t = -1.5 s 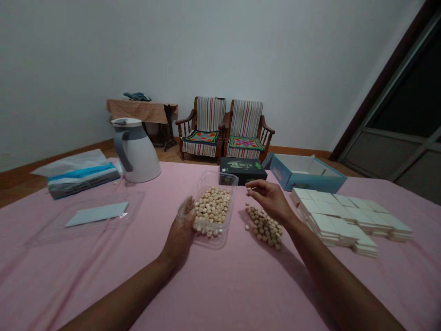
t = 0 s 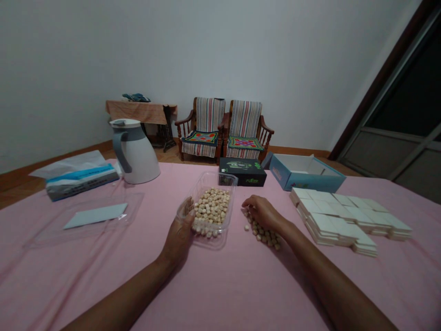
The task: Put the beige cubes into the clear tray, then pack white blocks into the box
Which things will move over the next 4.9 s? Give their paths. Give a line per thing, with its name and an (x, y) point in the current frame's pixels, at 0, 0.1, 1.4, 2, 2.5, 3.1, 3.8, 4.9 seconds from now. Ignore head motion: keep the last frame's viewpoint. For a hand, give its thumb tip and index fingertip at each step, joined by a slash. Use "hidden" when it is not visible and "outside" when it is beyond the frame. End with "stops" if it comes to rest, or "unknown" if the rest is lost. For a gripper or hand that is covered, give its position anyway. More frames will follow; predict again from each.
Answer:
right hand: (251, 207)/(243, 208) (251, 210)/(243, 210) (262, 208)/(257, 209) (246, 198)/(241, 196) (249, 208)/(246, 207) (256, 211)/(248, 211) (240, 199)/(238, 192) (242, 197)/(238, 192)

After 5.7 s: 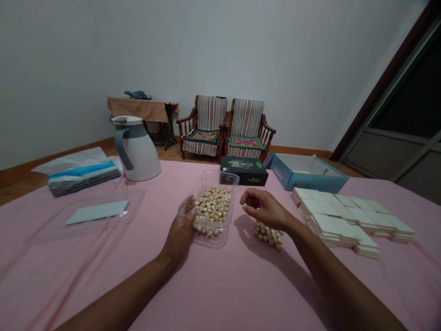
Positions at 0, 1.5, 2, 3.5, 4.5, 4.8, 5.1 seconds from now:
right hand: (247, 209)/(242, 207) (251, 194)/(248, 188) (265, 207)/(257, 206) (255, 204)/(253, 203) (252, 202)/(250, 200) (251, 193)/(246, 190) (253, 214)/(248, 213)

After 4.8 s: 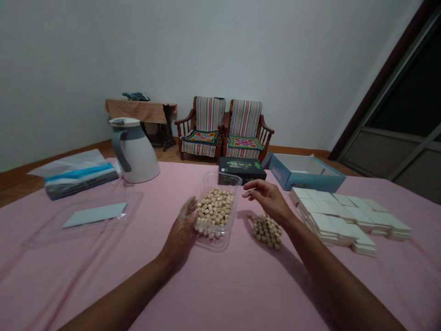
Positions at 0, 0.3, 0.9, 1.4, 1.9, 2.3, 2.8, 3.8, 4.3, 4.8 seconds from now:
right hand: (249, 194)/(245, 191) (252, 214)/(247, 214) (244, 196)/(242, 189) (257, 217)/(252, 217) (248, 203)/(246, 202) (256, 207)/(252, 209) (262, 215)/(256, 214) (279, 211)/(272, 209) (250, 196)/(248, 190) (272, 208)/(268, 209)

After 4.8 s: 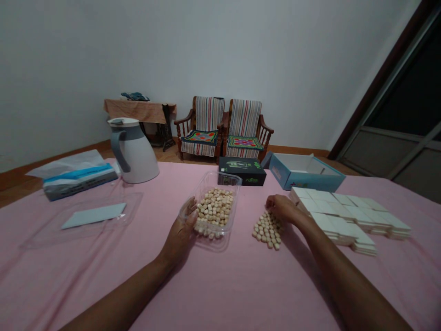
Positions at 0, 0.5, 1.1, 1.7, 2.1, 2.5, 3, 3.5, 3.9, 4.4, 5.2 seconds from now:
left hand: (198, 209)/(195, 198) (198, 210)/(196, 198) (198, 209)/(195, 198) (208, 228)/(211, 212) (211, 234)/(217, 218) (216, 234)/(219, 220) (225, 233)/(220, 226) (222, 231)/(223, 221) (229, 228)/(231, 221) (230, 231)/(235, 219) (225, 231)/(234, 218)
right hand: (272, 208)/(268, 208) (252, 196)/(250, 193) (268, 211)/(265, 210) (252, 195)/(250, 193) (260, 188)/(257, 187) (279, 214)/(274, 213) (280, 216)/(274, 214) (251, 197)/(247, 194) (266, 198)/(261, 198) (267, 210)/(263, 211) (265, 211)/(260, 212)

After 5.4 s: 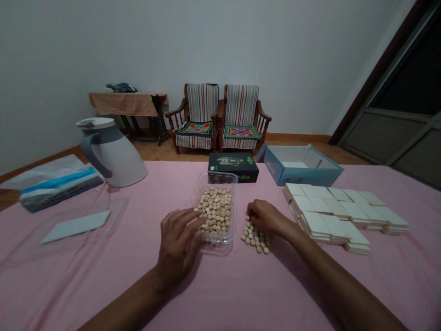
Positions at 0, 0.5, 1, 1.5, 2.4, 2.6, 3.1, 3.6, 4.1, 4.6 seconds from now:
left hand: (197, 234)/(207, 221) (189, 224)/(196, 211) (188, 222)/(196, 211) (187, 222)/(192, 206) (185, 226)/(198, 216) (185, 225)/(198, 218) (186, 226)/(198, 219) (186, 226)/(198, 219) (187, 227)/(198, 218) (196, 234)/(203, 223)
right hand: (255, 218)/(249, 218) (240, 197)/(234, 195) (249, 217)/(246, 221) (253, 211)/(249, 211) (254, 229)/(247, 228) (250, 232)/(243, 232) (242, 207)/(237, 197) (253, 220)/(250, 222) (243, 205)/(238, 198) (250, 226)/(247, 231)

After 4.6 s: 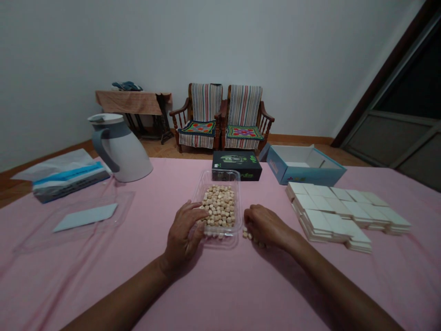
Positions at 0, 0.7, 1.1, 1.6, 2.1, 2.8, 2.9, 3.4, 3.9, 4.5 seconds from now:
right hand: (253, 221)/(250, 226) (254, 217)/(247, 220) (249, 232)/(244, 234) (253, 201)/(246, 195) (273, 212)/(267, 212) (252, 195)/(248, 190) (260, 197)/(254, 195) (273, 210)/(271, 211) (257, 194)/(253, 191) (266, 212)/(261, 212)

